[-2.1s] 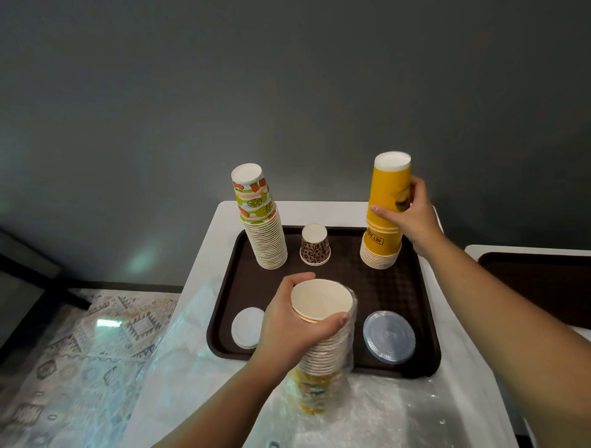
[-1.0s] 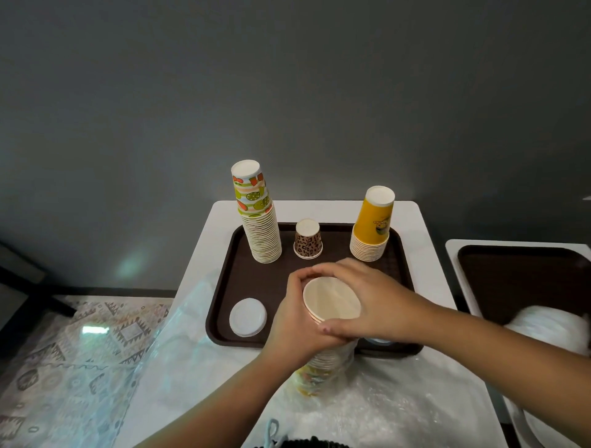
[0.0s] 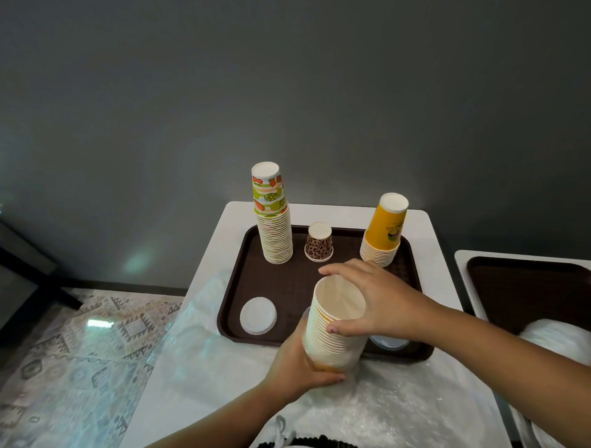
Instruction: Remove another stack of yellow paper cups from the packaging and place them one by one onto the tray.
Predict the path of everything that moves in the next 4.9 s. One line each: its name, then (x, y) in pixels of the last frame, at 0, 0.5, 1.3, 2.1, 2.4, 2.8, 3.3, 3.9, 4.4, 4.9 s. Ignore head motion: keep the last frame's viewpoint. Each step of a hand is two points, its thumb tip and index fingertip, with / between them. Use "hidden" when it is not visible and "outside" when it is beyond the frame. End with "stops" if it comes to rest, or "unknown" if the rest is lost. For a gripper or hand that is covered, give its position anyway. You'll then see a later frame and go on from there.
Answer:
stack of yellow paper cups: (334, 328) (334, 343) (338, 321) (340, 318) (342, 322) (341, 342) (337, 339) (337, 326) (340, 315) (340, 322)
clear plastic sleeve: (328, 368) (332, 364) (338, 348) (338, 348) (339, 355) (338, 371) (334, 364) (335, 355) (338, 345) (337, 353)
yellow paper cup: (339, 299) (340, 295) (398, 188) (392, 217) (392, 217) (392, 217) (392, 217) (392, 217) hidden hidden
yellow paper cup: hidden hidden hidden (348, 282) (350, 288) (348, 302) (371, 282) (403, 178) (391, 212) (392, 213)
left hand: (350, 383)/(327, 318) (364, 332)/(343, 274) (364, 311)/(337, 271) (368, 313)/(340, 269) (374, 320)/(344, 274) (379, 341)/(343, 285) (368, 325)/(335, 284) (365, 314)/(334, 278) (367, 311)/(337, 276) (371, 321)/(337, 281)
right hand: (323, 329)/(313, 266) (325, 316)/(312, 253) (372, 221)/(391, 184) (388, 186)/(394, 163) (332, 287)/(324, 253) (329, 327)/(319, 269) (399, 297)/(368, 254) (381, 197)/(401, 169) (381, 192)/(392, 171) (334, 262)/(327, 236)

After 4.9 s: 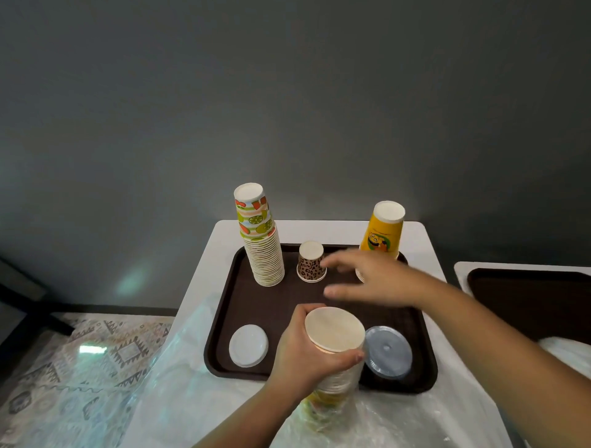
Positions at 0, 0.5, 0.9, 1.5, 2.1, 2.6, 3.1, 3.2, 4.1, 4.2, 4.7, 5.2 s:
stack of yellow paper cups: (331, 360) (332, 380) (326, 378) (331, 365) (333, 361) (331, 378) (328, 383) (328, 381) (330, 363) (331, 361) (337, 360) (329, 375)
clear plastic sleeve: (329, 397) (331, 411) (325, 409) (330, 401) (331, 398) (333, 413) (328, 414) (328, 413) (333, 394) (334, 392) (335, 398) (333, 414)
yellow paper cup: (334, 329) (324, 349) (347, 330) (397, 184) (387, 229) (384, 241) (384, 241) (384, 241) (384, 241) hidden hidden hidden
yellow paper cup: hidden hidden hidden (335, 333) (337, 329) (333, 344) (344, 336) (348, 335) (399, 199) (390, 219) (384, 231) (384, 231)
left hand: (365, 360)/(328, 310) (370, 375)/(335, 316) (361, 364)/(324, 317) (356, 352)/(324, 309) (366, 355)/(329, 307) (374, 381)/(328, 315) (364, 377)/(328, 323) (362, 375)/(326, 323) (359, 365)/(327, 319) (359, 364)/(328, 319) (367, 375)/(334, 321) (362, 387)/(324, 329)
right hand: (322, 291)/(316, 261) (322, 359)/(305, 303) (387, 328)/(354, 285) (374, 208)/(399, 173) (377, 204)/(392, 179) (321, 370)/(312, 307) (353, 335)/(325, 282) (378, 336)/(345, 285) (381, 201)/(407, 178) (379, 207)/(401, 179) (350, 244)/(365, 202) (313, 381)/(300, 304)

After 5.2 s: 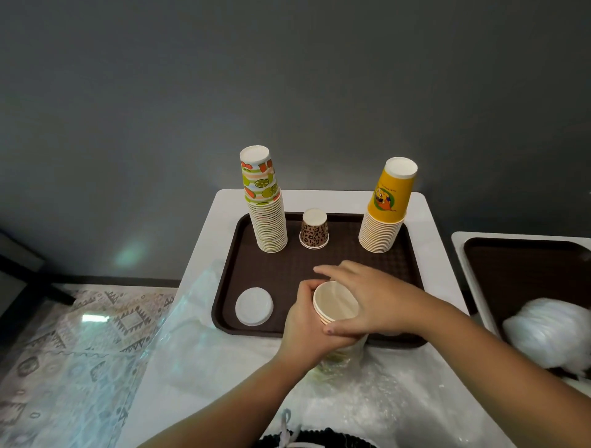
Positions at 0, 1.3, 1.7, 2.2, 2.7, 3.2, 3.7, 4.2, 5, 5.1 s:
stack of yellow paper cups: (335, 326) (338, 319) (338, 317) (341, 322) (334, 327) (331, 327) (335, 334) (336, 346) (341, 326) (342, 324)
clear plastic sleeve: (339, 359) (341, 349) (340, 347) (340, 359) (332, 364) (331, 376) (338, 373) (337, 374) (344, 362) (344, 359)
yellow paper cup: (336, 302) (404, 134) (392, 187) (400, 190) stops
yellow paper cup: hidden (346, 292) (347, 290) (348, 306) (340, 313) (337, 316) (342, 320) (355, 302) (405, 124) (410, 117)
left hand: (367, 335)/(330, 286) (366, 322)/(334, 281) (365, 322)/(334, 279) (369, 342)/(329, 279) (356, 375)/(321, 306) (360, 355)/(329, 298) (361, 353)/(333, 298) (366, 345)/(333, 297) (367, 340)/(336, 294) (367, 340)/(337, 293)
right hand: (321, 330)/(308, 262) (380, 159)/(411, 133) (380, 170)/(395, 139) (337, 339)/(322, 274) (324, 370)/(339, 309) (330, 378)/(329, 319) (327, 335)/(320, 278) (349, 287)/(328, 234) (378, 163)/(410, 122) (384, 150)/(416, 120)

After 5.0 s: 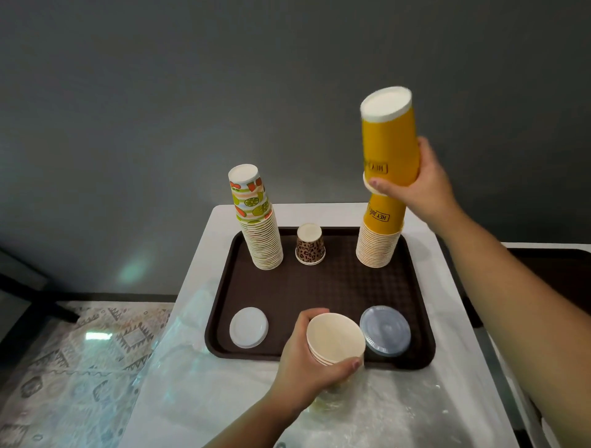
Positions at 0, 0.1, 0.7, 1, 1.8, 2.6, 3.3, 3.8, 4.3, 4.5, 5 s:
stack of yellow paper cups: (334, 350) (335, 349) (336, 347) (336, 349) (334, 368) (336, 351) (336, 350) (330, 360) (333, 367) (336, 363) (334, 352)
yellow paper cup: (390, 141) (396, 133) (389, 196) (392, 201) (392, 201) (392, 201) hidden hidden hidden hidden hidden
yellow paper cup: (335, 337) (337, 334) (340, 335) (338, 339) (353, 331) (406, 133) (390, 193) (391, 202) stops
yellow paper cup: hidden hidden hidden hidden hidden (338, 340) (339, 341) (330, 344) (351, 330) (350, 327) (403, 139)
right hand: (368, 179)/(399, 136) (373, 165)/(406, 133) (375, 180)/(397, 150) (348, 250)/(355, 206) (363, 316)/(340, 276) (380, 162)/(411, 128) (367, 192)/(392, 141) (325, 371)/(311, 308) (380, 333)/(345, 287) (377, 347)/(343, 299) (376, 167)/(410, 135)

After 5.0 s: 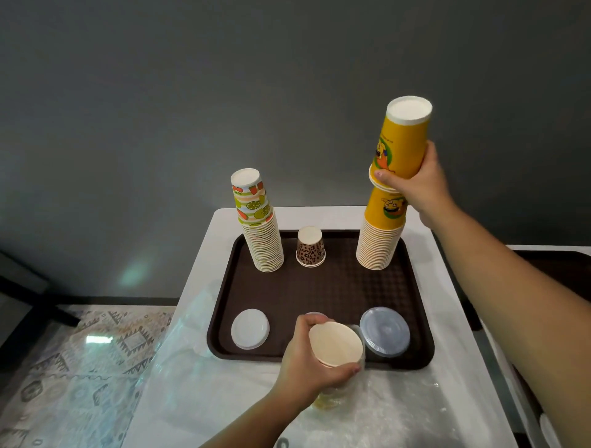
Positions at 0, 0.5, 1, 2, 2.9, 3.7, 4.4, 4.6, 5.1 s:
clear plastic sleeve: (340, 388) (337, 387) (336, 391) (341, 380) (342, 349) (340, 344) (300, 296) (301, 296) (269, 319)
yellow paper cup: (401, 144) (386, 189) (389, 196) (389, 196) (389, 196) hidden hidden hidden hidden
yellow paper cup: (335, 344) (335, 342) (337, 346) (342, 331) (402, 123) (390, 186) stops
left hand: (361, 371)/(327, 322) (363, 370)/(328, 318) (366, 373)/(330, 319) (357, 367)/(331, 328) (365, 379)/(341, 328) (355, 363)/(348, 352) (279, 244)/(273, 252) (263, 240)/(267, 244) (172, 279)/(167, 286)
right hand: (374, 171)/(408, 140) (375, 179)/(398, 146) (327, 337)/(313, 288) (351, 333)/(320, 289) (375, 156)/(415, 119) (368, 196)/(404, 168) (311, 346)/(323, 273) (304, 349)/(316, 302) (381, 329)/(373, 324)

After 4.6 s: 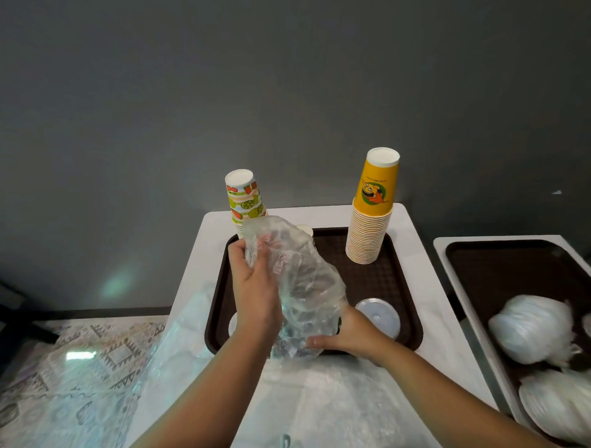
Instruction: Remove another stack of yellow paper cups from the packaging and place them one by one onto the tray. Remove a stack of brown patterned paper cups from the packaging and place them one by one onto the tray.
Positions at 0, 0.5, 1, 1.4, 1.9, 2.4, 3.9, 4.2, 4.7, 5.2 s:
clear plastic sleeve: (300, 286) (279, 305) (307, 375) (314, 387) (314, 391) (325, 398) (376, 380) (376, 380) (376, 380) hidden
left hand: (261, 235)/(265, 239) (172, 278)/(168, 284) (205, 374)/(193, 336) (280, 420)/(288, 374) (279, 427)/(286, 379) (251, 412)/(257, 371) (289, 333)/(295, 327) (420, 313)/(423, 301) outside outside
right hand: (303, 339)/(312, 295) (373, 317)/(367, 312) (401, 369)/(395, 355) (339, 364)/(335, 326) (318, 398)/(318, 373) (388, 387)/(391, 360) (428, 343)/(431, 342) (546, 329)/(547, 326) outside outside

